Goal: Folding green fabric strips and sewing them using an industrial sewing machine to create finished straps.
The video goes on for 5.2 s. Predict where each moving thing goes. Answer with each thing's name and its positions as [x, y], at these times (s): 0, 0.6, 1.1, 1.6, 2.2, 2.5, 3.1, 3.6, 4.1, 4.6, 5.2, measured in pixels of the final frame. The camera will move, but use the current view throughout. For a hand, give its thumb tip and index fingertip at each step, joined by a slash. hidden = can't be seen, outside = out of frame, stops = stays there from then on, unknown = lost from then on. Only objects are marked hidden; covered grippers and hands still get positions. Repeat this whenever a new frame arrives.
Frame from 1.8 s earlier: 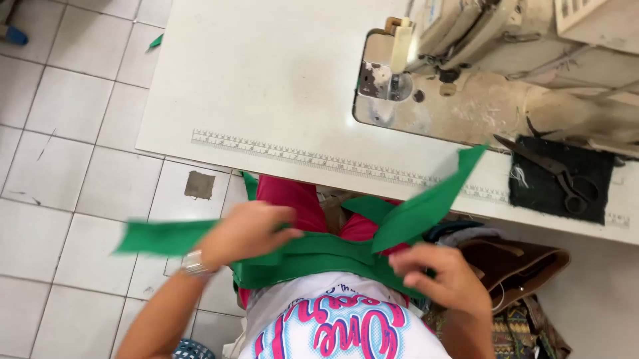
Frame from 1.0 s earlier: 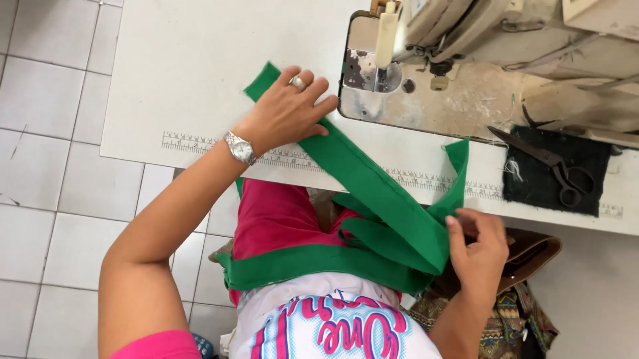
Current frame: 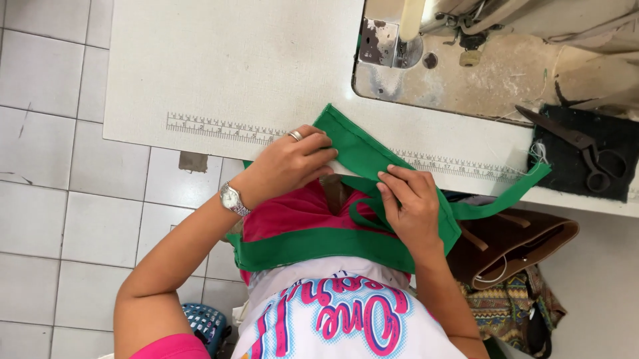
green fabric strip: [374, 162] [372, 150] [368, 150] [365, 149] [365, 149] [366, 148] [367, 151] [370, 150] [367, 149] stops
left hand: [335, 168]/[333, 155] [338, 136]/[338, 134] [334, 139]/[340, 143] [341, 147]/[331, 145] [343, 140]/[334, 140] [343, 150]/[334, 142] [340, 147]/[336, 144] [351, 128]/[349, 125] [338, 126]/[341, 126] [340, 135]/[340, 133] [344, 138]/[340, 138]
right hand: [381, 180]/[380, 174] [368, 170]/[366, 155] [370, 165]/[368, 162] [367, 164]/[368, 163] [369, 166]/[371, 159] [371, 164]/[373, 160] [373, 166]/[374, 165] [385, 151]/[385, 147] [383, 151]/[387, 153] [380, 151]/[383, 153] [378, 152]/[381, 155]

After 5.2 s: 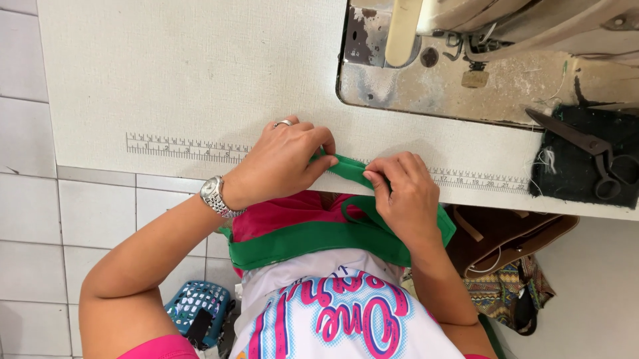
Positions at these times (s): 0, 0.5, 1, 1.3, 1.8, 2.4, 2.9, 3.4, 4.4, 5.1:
green fabric strip: [351, 171] [345, 173] [340, 173] [338, 172] [335, 170] [333, 168] [332, 171] [353, 187] [358, 189] [378, 168]
left hand: [329, 157]/[324, 155] [324, 164]/[319, 164] [321, 157]/[318, 162] [317, 161]/[319, 159] [308, 154]/[313, 154] [303, 151]/[308, 150] [297, 143]/[298, 148] [344, 148]/[338, 126] [360, 141]/[349, 112] [395, 87]/[386, 57]
right hand: [367, 170]/[370, 172] [350, 183]/[359, 172] [352, 172]/[354, 172] [349, 176]/[352, 173] [352, 171]/[352, 169] [352, 169]/[354, 170] [353, 175]/[355, 175] [359, 174]/[357, 173] [363, 161]/[359, 159] [396, 118]/[385, 108]

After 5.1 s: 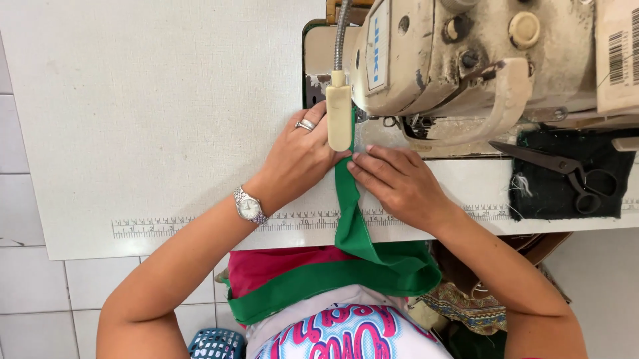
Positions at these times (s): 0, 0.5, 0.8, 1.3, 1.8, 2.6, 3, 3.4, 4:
green fabric strip: [351, 224] [354, 222] [353, 221] [351, 219] [351, 221] [355, 227] [360, 229] [360, 232] [360, 238]
black metal scissors: [566, 167] [566, 167] [566, 167] [566, 167] [566, 167] [566, 167] [534, 151] [495, 144] [537, 157]
left hand: [356, 146]/[343, 119] [348, 125]/[343, 109] [347, 124]/[339, 100] [344, 125]/[334, 100] [344, 123]/[337, 93] [352, 137]/[340, 97] [350, 146]/[340, 98] [348, 147]/[336, 107] [352, 147]/[343, 110]
right hand: [361, 175]/[350, 166] [362, 162]/[347, 154] [369, 161]/[357, 150] [384, 124]/[377, 111] [399, 117]/[398, 111] [450, 115]/[457, 117] [537, 159]/[542, 149] [443, 132]/[433, 134] [480, 106]/[467, 121]

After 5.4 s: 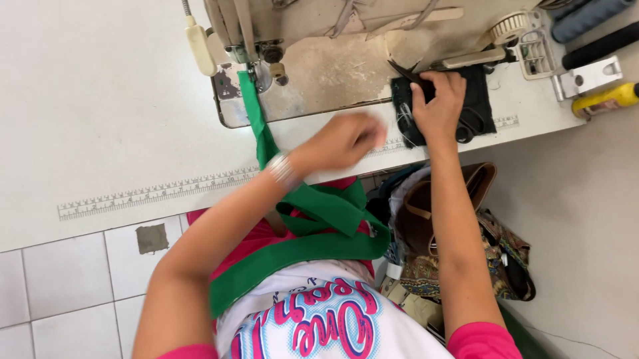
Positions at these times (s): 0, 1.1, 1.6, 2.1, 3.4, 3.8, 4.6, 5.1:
green fabric strip: [300, 197] [242, 217] [246, 233] [247, 210] [251, 202] [246, 201] [236, 170] [237, 159]
black metal scissors: [429, 90] [445, 98] stops
left hand: [378, 138]/[375, 145] [247, 277]/[243, 267] [245, 295]/[235, 286] [251, 242]/[232, 219] [238, 215]/[244, 206] [230, 214]/[235, 209] [232, 176]/[216, 169] [237, 174]/[230, 167]
right hand: [414, 83]/[422, 77] [251, 269]/[254, 270] [255, 203]/[253, 198] [265, 205]/[250, 192] [265, 153]/[247, 148] [244, 145]/[235, 145] [230, 145]/[224, 143] [228, 136]/[230, 139]

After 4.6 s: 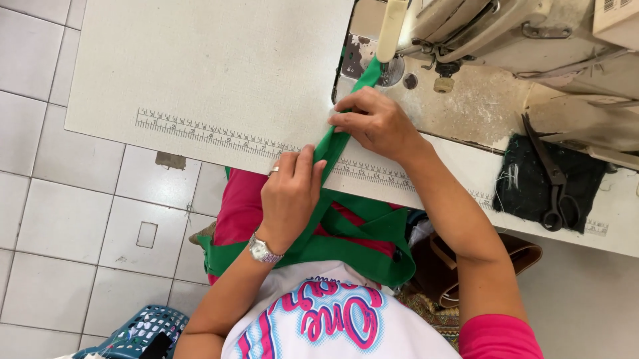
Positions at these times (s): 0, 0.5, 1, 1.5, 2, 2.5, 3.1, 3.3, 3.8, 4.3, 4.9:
green fabric strip: [327, 155] [334, 144] [340, 149] [341, 148] [343, 151] [356, 153] [369, 146] [372, 146] [362, 144] [345, 164] [345, 157]
left hand: [325, 161]/[311, 146] [327, 159]/[324, 149] [334, 175]/[339, 168] [325, 177]/[337, 165] [344, 184]/[343, 170] [351, 193]/[357, 184] [368, 204]/[368, 207] [372, 200]/[372, 204] [352, 178]/[349, 173] [381, 105]/[379, 89] [375, 100]/[381, 83]
right hand: [332, 126]/[327, 121] [341, 118]/[339, 121] [354, 129]/[354, 132] [351, 123]/[353, 133] [353, 141]/[352, 136] [357, 179]/[353, 170] [372, 182]/[363, 182] [374, 182]/[364, 181] [355, 176]/[352, 176] [543, 231]/[501, 198] [512, 211]/[505, 179]

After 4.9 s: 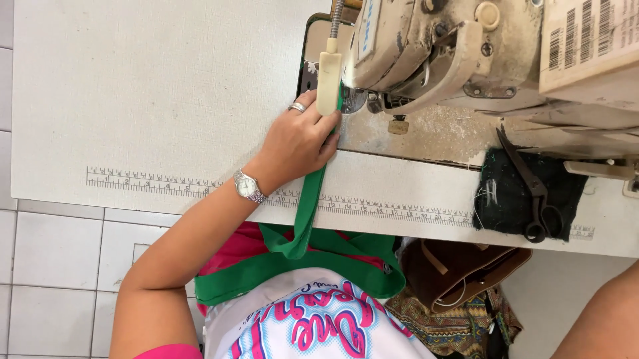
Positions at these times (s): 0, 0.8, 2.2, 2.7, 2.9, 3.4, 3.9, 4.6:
green fabric strip: [310, 194] [217, 242] hidden outside [467, 316] [357, 278] [320, 269] [323, 216]
left hand: [336, 131]/[338, 114] [221, 151]/[221, 143] [105, 208]/[122, 207] outside/[451, 347] [367, 316]/[384, 295] [52, 268]/[85, 244] [263, 260]/[263, 245] [312, 224]/[313, 219]
right hand: [488, 235]/[478, 203] [334, 189]/[329, 173] unknown

